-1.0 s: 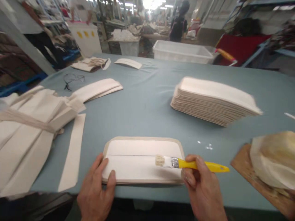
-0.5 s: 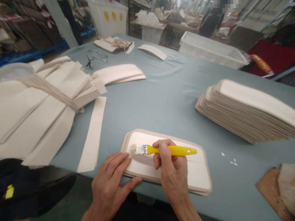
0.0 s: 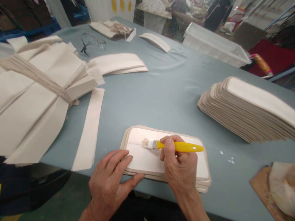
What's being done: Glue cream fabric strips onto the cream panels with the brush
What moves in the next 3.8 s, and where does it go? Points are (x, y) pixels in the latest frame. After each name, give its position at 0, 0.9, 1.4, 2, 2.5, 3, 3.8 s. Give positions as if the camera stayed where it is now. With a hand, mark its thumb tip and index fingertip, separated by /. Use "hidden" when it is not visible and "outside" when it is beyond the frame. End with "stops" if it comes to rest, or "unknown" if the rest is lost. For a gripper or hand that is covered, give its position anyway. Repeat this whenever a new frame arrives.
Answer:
yellow-handled brush: (168, 146) (220, 156) (244, 163) (197, 175) (146, 169) (153, 158) (144, 147)
cream panel with beige border: (164, 154) (164, 154) (164, 154) (164, 154) (160, 149) (159, 149) (163, 149)
right hand: (168, 138)/(160, 146) (223, 147)/(210, 153) (250, 156)/(232, 159) (186, 162)/(180, 168) (138, 158)/(133, 167) (154, 150)/(147, 155) (145, 142)/(139, 146)

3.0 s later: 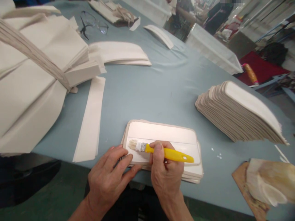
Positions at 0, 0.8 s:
yellow-handled brush: (158, 151) (150, 140)
right hand: (159, 143)/(150, 149) (152, 135)/(144, 139)

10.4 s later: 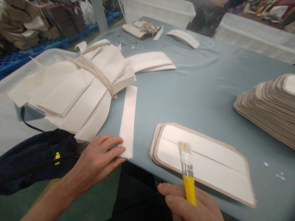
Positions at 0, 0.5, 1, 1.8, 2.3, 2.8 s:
yellow-handled brush: hidden hidden (177, 201) (195, 214) (181, 204) (180, 203)
cream fabric strip: (128, 122) (128, 121) (128, 119) (131, 118) (131, 124) (139, 127)
left hand: (122, 155)/(124, 151) (122, 154)/(125, 155) (126, 152)/(124, 152) (126, 147)/(120, 151) (126, 164)/(129, 163) (125, 158)/(124, 163)

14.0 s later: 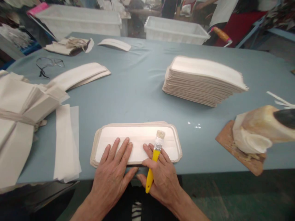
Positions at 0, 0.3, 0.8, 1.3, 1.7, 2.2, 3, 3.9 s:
yellow-handled brush: (154, 160) (145, 152) (144, 157) (142, 156) (160, 159) (172, 157) (143, 150) (165, 148)
left hand: (135, 165)/(131, 144) (135, 166)/(133, 144) (137, 166)/(133, 144) (136, 166)/(133, 143) (123, 165)/(118, 144) (120, 165)/(116, 144) (132, 154)/(135, 137) (123, 158)/(112, 136)
right hand: (142, 170)/(141, 165) (128, 169)/(133, 157) (128, 176)/(133, 160) (128, 179)/(132, 159) (143, 179)/(150, 159) (155, 173)/(160, 157) (135, 163)/(131, 148) (151, 160)/(155, 148)

